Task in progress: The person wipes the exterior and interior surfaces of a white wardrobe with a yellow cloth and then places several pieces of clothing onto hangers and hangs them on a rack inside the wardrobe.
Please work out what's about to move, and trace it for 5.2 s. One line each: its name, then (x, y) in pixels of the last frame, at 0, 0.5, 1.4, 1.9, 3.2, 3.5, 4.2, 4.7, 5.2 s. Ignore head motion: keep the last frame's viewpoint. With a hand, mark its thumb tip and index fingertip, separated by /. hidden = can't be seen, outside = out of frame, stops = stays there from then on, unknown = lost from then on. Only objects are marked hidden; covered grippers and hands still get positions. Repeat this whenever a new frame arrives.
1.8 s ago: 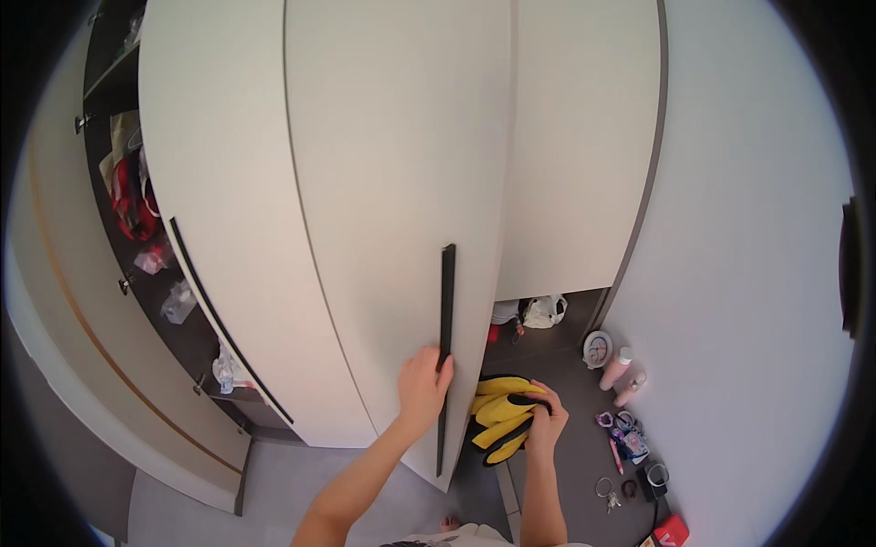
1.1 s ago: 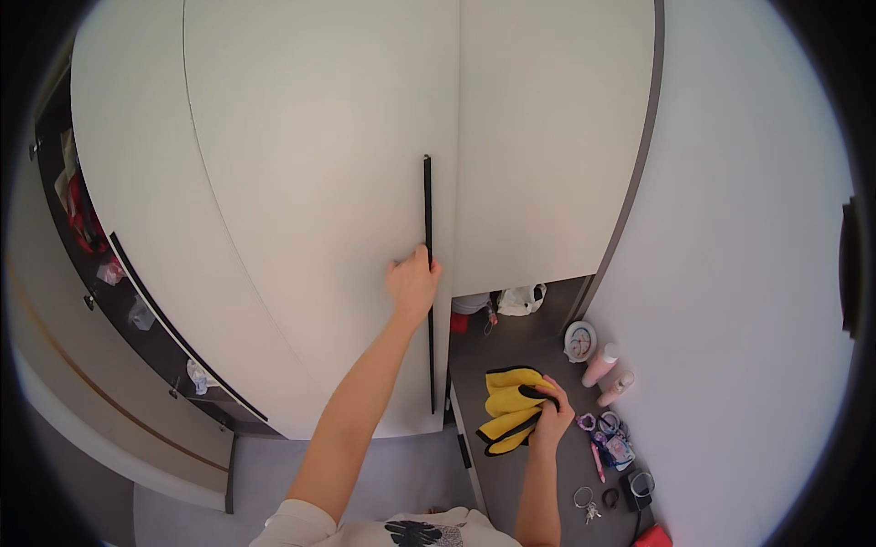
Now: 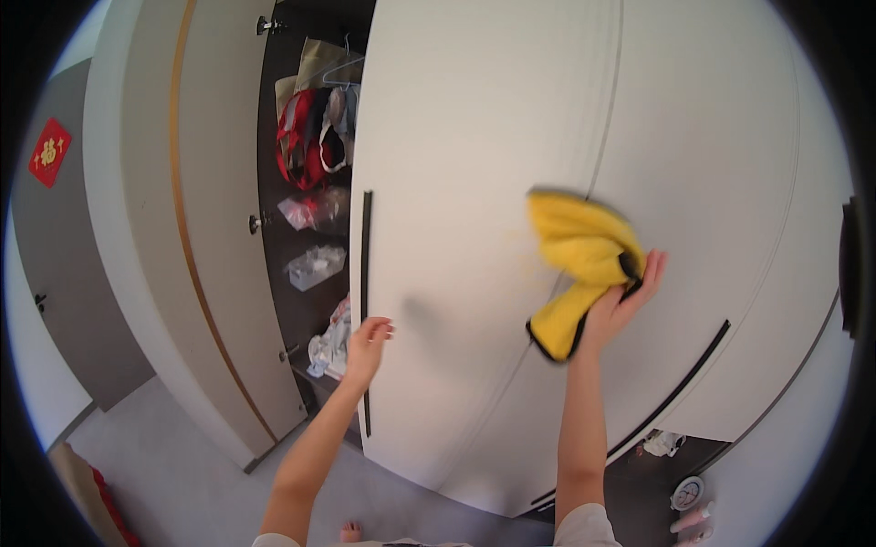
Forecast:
yellow cloth with black trim: (582, 263) (429, 197) (449, 82) (478, 10) (429, 399) (482, 239) (478, 420) (504, 210) (402, 408)
left hand: (384, 327)/(388, 322) (383, 224)/(362, 207) (381, 228)/(358, 207) (388, 232)/(363, 212) (366, 278)/(374, 281) (361, 283)/(369, 287) (354, 282)/(365, 284) (355, 287)/(364, 285) (363, 295)/(372, 299)
right hand: (623, 278)/(656, 253) (436, 205)/(405, 182) (460, 78)/(447, 64) (467, 6)/outside (418, 405)/(410, 396) (504, 250)/(495, 232) (474, 428)/(467, 420) (511, 231)/(504, 203) (397, 414)/(386, 400)

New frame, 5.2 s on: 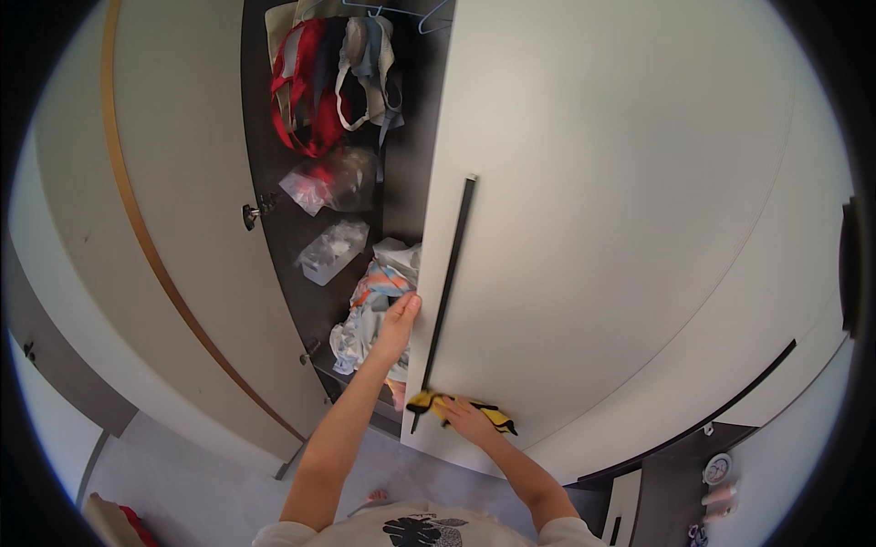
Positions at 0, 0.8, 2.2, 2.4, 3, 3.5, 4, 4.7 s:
yellow cloth with black trim: (460, 412) (446, 276) (509, 437) (544, 445) (468, 411) (466, 382) (430, 419) (406, 444)
left hand: (417, 299)/(426, 300) (378, 283)/(420, 292) (433, 400)/(417, 371) (452, 413)/(437, 383) (474, 449)/(464, 430) (449, 449)/(448, 438) (448, 449)/(447, 441) (463, 475)/(460, 468)
right hand: (454, 418)/(440, 406) (441, 297)/(437, 283) (505, 447)/(498, 438) (545, 453)/(537, 449) (469, 417)/(456, 407) (476, 384)/(466, 376) (433, 421)/(416, 414) (406, 448)/(397, 445)

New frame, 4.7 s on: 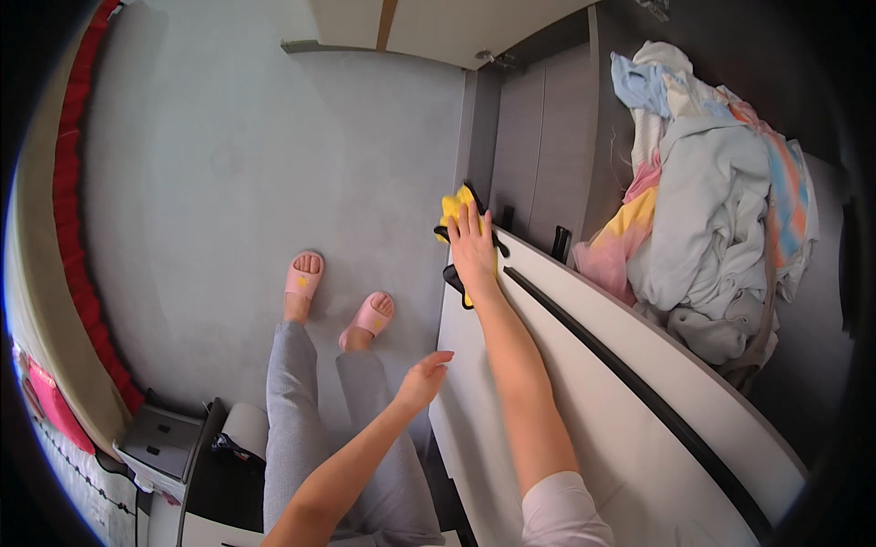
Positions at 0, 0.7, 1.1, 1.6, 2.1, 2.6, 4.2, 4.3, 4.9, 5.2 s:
yellow cloth with black trim: (465, 232) (465, 260) (494, 243) (768, 448) hidden hidden hidden hidden hidden hidden
left hand: (441, 369)/(450, 355) (439, 366)/(447, 358) (462, 345)/(477, 332) (735, 420)/(756, 401) unknown
right hand: (457, 236)/(458, 215) (455, 281)/(459, 271) (502, 242)/(506, 242) (778, 471)/(782, 453) unknown

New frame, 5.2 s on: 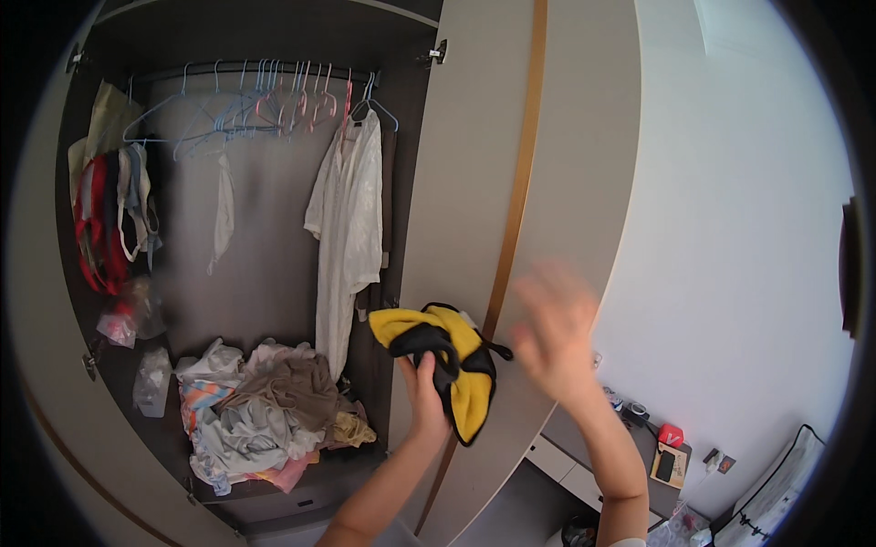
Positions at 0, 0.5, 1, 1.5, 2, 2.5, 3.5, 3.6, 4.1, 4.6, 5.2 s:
yellow cloth with black trim: (441, 358) (405, 258) (516, 129) (541, 80) (527, 315) (493, 340) (480, 363) (510, 385) (474, 497) (415, 364) (454, 493)
white wardrobe door with black handle and gold inner stripe: (509, 260) (510, 244) (515, 248) (516, 247) (511, 249) (505, 267) (494, 306) (493, 307) (504, 318) (517, 317) (612, 350)
left hand: (428, 351)/(410, 333) (435, 259)/(420, 243) (533, 138)/(514, 99) (569, 69)/(549, 48) (566, 354)/(553, 301) (519, 369)/(513, 320) (499, 377)/(472, 356) (542, 405)/(514, 369) (450, 469)/(461, 469) (430, 363)/(412, 350) (444, 472)/(449, 477)
right hand: (535, 331)/(538, 284) (599, 303)/(590, 294) (598, 304)/(589, 297) (591, 304)/(585, 302) (619, 344)/(569, 322) (576, 376)/(558, 355) (563, 404)/(550, 387) (561, 410)/(546, 397) (546, 427)/(547, 402) (534, 455)/(541, 433) (448, 493)/(439, 471)

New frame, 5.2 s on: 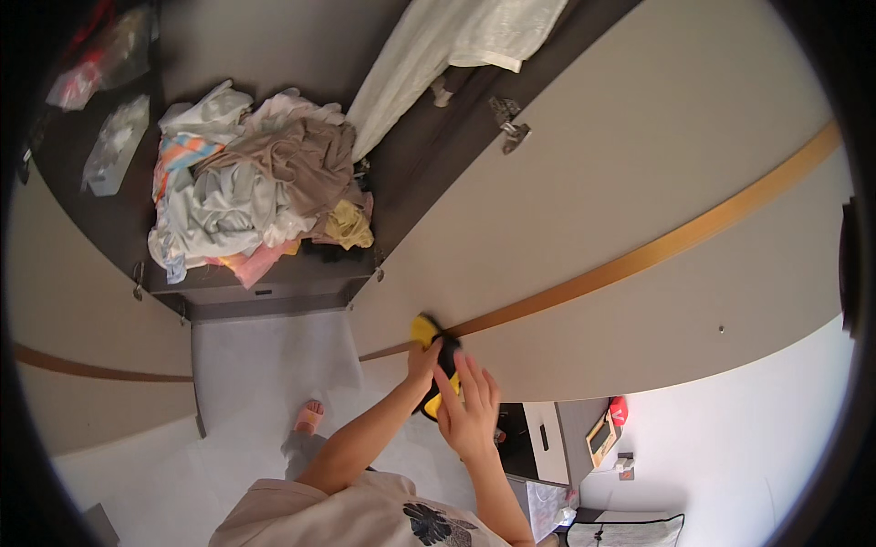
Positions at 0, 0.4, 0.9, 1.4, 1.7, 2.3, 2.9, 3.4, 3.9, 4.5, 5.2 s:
yellow cloth with black trim: (435, 362) (506, 228) (434, 274) (397, 349) (377, 312) (370, 293) (379, 366) (375, 369) (350, 299) (377, 363) (404, 362)
white wardrobe door with black handle and gold inner stripe: (630, 263) (630, 263) (630, 263) (630, 263) (630, 263) (518, 312) (505, 305) (492, 311) (486, 328) (515, 309) (551, 258)
left hand: (438, 334)/(438, 339) (429, 272)/(457, 255) (407, 357)/(414, 356) (403, 396)/(404, 393) (429, 396)/(427, 394) (430, 390)/(433, 390) (421, 385)/(415, 396) (413, 384)/(408, 393) (411, 388)/(408, 394) (409, 389)/(409, 389) (324, 394)/(319, 385)
right hand: (453, 392)/(461, 366) (537, 247)/(529, 202) (421, 280)/(415, 263) (391, 343)/(391, 338) (375, 315)/(372, 310) (367, 297)/(364, 291) (375, 359)/(376, 355) (370, 367)/(372, 363) (352, 299)/(350, 297) (378, 374)/(379, 372) (396, 363)/(398, 371)

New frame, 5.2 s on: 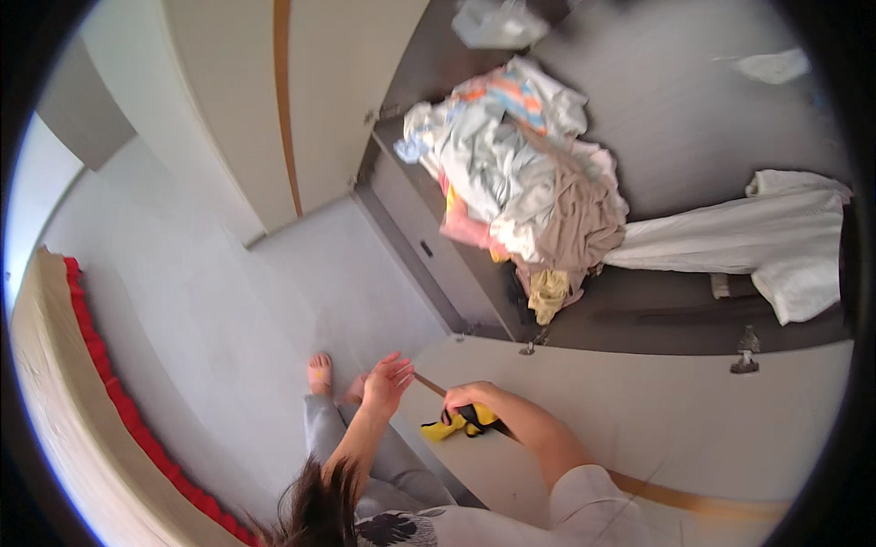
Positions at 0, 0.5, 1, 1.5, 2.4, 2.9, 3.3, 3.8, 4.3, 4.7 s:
yellow cloth with black trim: (458, 420) (385, 231) (198, 85) hidden hidden hidden hidden hidden hidden hidden
left hand: (391, 364)/(395, 354) (304, 291)/(306, 236) outside unknown
right hand: (454, 413)/(445, 419) (481, 233)/(444, 195) (346, 72)/outside unknown

